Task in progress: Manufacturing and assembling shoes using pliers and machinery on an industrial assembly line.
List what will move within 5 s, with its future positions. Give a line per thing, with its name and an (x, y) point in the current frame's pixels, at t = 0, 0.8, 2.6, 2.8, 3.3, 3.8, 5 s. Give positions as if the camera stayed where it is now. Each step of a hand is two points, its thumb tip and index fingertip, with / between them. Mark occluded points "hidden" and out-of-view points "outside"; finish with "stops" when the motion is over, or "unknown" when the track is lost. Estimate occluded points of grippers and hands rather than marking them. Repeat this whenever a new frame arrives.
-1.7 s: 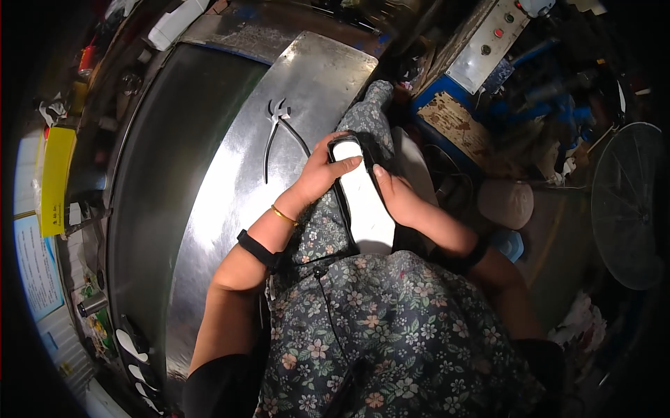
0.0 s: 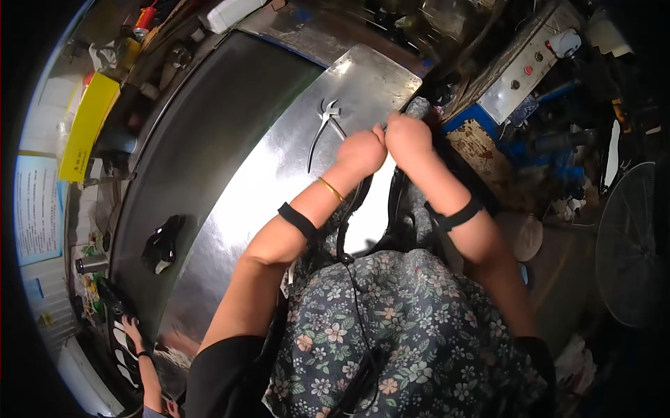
black shoe on a last: (374, 199) (287, 146) (290, 150) (367, 117) (641, 158) (638, 154) (630, 138)
black shoe on a last: (163, 243) (163, 243) (163, 243) (163, 243) (163, 243) (163, 243) (177, 194)
left hand: (378, 127)/(369, 143) (303, 201)/(268, 167) (291, 144)/(281, 138) (354, 142)/(341, 119) (346, 188)/(346, 178) (370, 204)/(371, 192) (182, 202)/(159, 202)
right hand: (382, 125)/(391, 123) (564, 111)/(563, 104) (337, 85)/(343, 69) (396, 159)/(385, 121) (611, 173)/(628, 158) (594, 147)/(610, 139) (557, 139)/(560, 124)

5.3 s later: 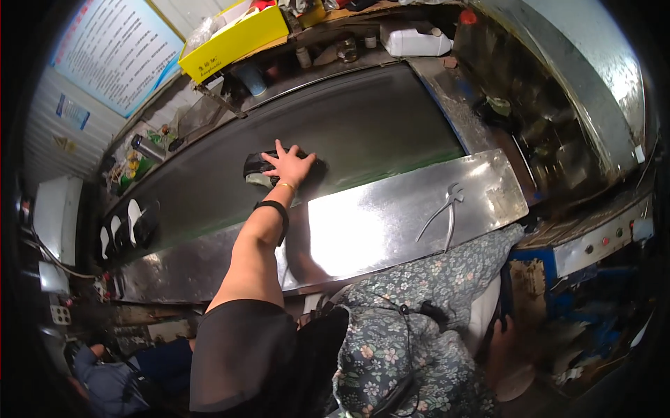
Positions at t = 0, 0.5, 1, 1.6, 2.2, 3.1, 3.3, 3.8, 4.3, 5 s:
metal lasting pliers: (446, 212) (446, 212) (446, 212) (446, 212) (446, 212) (446, 212) (446, 212) (489, 252) (474, 331) (454, 324)
black shoe on a last: (274, 169) (336, 169) (483, 318) (481, 299) (468, 297) (462, 290) (454, 314) (451, 320) (454, 323) (461, 319)
left hand: (312, 160)/(299, 149) (333, 192)/(331, 172) (500, 250)/(501, 266) (498, 266)/(506, 245) (480, 268)/(487, 249) (453, 297)/(459, 255) (430, 320)/(449, 289) (431, 324)/(442, 299) (439, 327)/(445, 303) (445, 318)/(452, 303)
right hand: (501, 325)/(510, 319) (492, 250)/(495, 235) (484, 291)/(500, 273) (489, 288)/(485, 283) (473, 278)/(471, 284) (477, 270)/(495, 263) (470, 229)/(476, 224) (492, 251)/(484, 260) (470, 344)/(471, 352) (451, 344)/(455, 341)

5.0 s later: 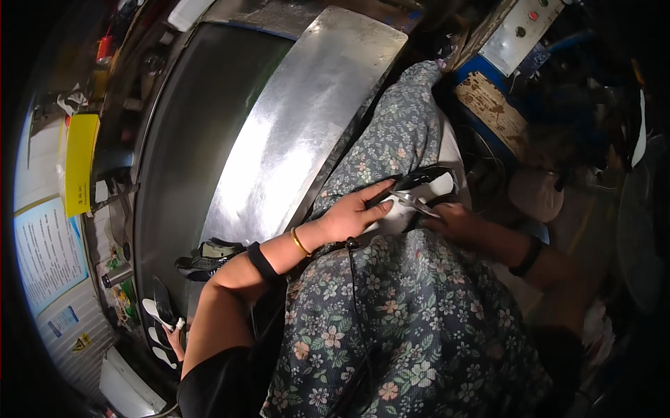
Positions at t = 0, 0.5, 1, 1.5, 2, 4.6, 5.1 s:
metal lasting pliers: (412, 204) (428, 222) (413, 211) (404, 118) hidden (340, 66) (340, 66)
black shoe on a last: (406, 201) (409, 210) (410, 208) (342, 165) (294, 140) (603, 115) (634, 106)
left hand: (391, 209)/(393, 186) (413, 205)/(414, 190) (385, 245)/(394, 195) (329, 225)/(316, 166) (335, 218)/(342, 201) (426, 172)/(432, 147) (355, 168)/(358, 161)
right hand: (426, 225)/(431, 217) (443, 245)/(454, 237) (418, 231)/(426, 227) (409, 153)/(417, 156) (388, 110)/(385, 88) (594, 165)/(610, 133) (629, 126)/(636, 106)

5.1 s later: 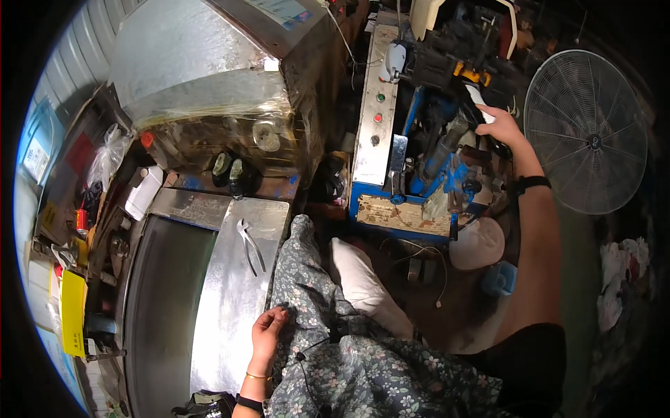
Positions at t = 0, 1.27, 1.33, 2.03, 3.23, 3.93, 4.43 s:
black shoe on a last: (476, 107) hidden hidden (359, 185) stops
black shoe on a last: (206, 405) (212, 407) (213, 406) (272, 326) (303, 306) (284, 315) (288, 323)
left hand: (281, 315)/(283, 310) (184, 401)/(179, 412) (182, 400)/(185, 407) (266, 278)/(275, 272) (296, 279)/(289, 267) (274, 279)/(271, 292) (297, 338)/(285, 305)

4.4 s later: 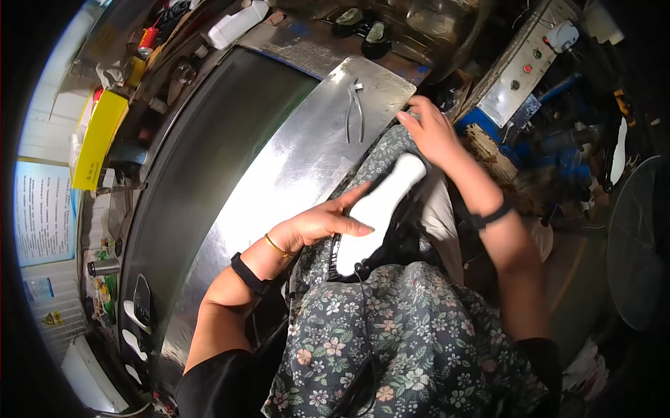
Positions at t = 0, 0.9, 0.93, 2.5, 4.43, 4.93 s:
metal lasting pliers: (354, 108) (446, 226) (446, 227) (411, 235) (348, 111) (348, 111)
black shoe on a last: (617, 152) (617, 152) (617, 152) (617, 152) (399, 231) (414, 72)
black shoe on a last: (381, 214) (399, 235) (399, 235) (406, 238) (307, 161) (302, 157)
left hand: (372, 234)/(369, 190) (389, 250)/(391, 222) (389, 250)/(392, 223) (386, 263)/(397, 223) (398, 201)/(387, 188) (312, 151)/(281, 134)
right hand: (393, 121)/(405, 107) (444, 251)/(451, 259) (445, 250)/(451, 258) (411, 261)/(420, 257) (432, 224)/(411, 196) (412, 77)/(426, 75)

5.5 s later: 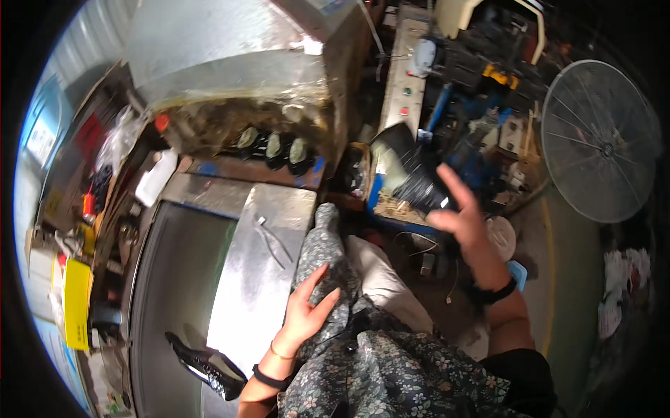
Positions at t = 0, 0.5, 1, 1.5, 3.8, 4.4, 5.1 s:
black shoe on a last: (414, 172) (508, 102) (512, 106) (513, 102) (492, 113) stops
black shoe on a last: (209, 369) (209, 369) (209, 369) (209, 369) (331, 296) (337, 290) (334, 297)
left hand: (336, 294)/(324, 268) (327, 315)/(321, 302) (336, 322)/(331, 307) (337, 321)/(334, 306) (295, 242)/(314, 242) (320, 257)/(311, 240) (319, 264)/(312, 250)
right hand: (435, 218)/(441, 170) (513, 128)/(510, 99) (514, 137)/(508, 107) (517, 130)/(512, 99) (311, 256)/(308, 247) (350, 280)/(345, 280) (337, 285)/(349, 280)

